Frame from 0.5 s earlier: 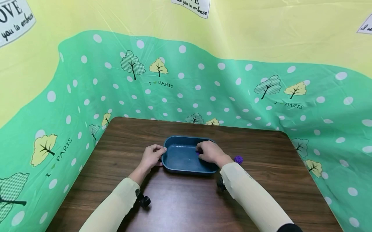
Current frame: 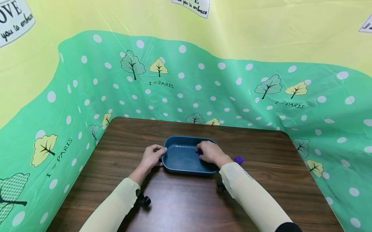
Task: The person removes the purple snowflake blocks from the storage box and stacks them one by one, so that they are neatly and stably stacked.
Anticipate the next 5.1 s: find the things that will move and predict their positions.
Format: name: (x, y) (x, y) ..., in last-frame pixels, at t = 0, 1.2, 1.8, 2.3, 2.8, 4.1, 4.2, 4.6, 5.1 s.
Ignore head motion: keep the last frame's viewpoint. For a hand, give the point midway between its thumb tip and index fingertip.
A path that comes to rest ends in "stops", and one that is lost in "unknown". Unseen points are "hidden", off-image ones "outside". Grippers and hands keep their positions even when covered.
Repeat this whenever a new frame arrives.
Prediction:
purple snowflake block: (199, 152) (205, 148) (223, 145) (236, 152) (240, 158) stops
right hand: (203, 155) (209, 149) (227, 147) (242, 153) (246, 158) (241, 150) (238, 149) (226, 146) (213, 150)

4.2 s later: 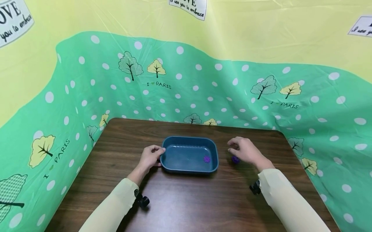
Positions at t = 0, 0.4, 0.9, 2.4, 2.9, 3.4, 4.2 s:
purple snowflake block: (207, 159) (207, 159) (207, 159) hidden hidden (212, 150) (236, 153)
right hand: (235, 148) (224, 146) (210, 150) (207, 161) (205, 156) (215, 149) (241, 152)

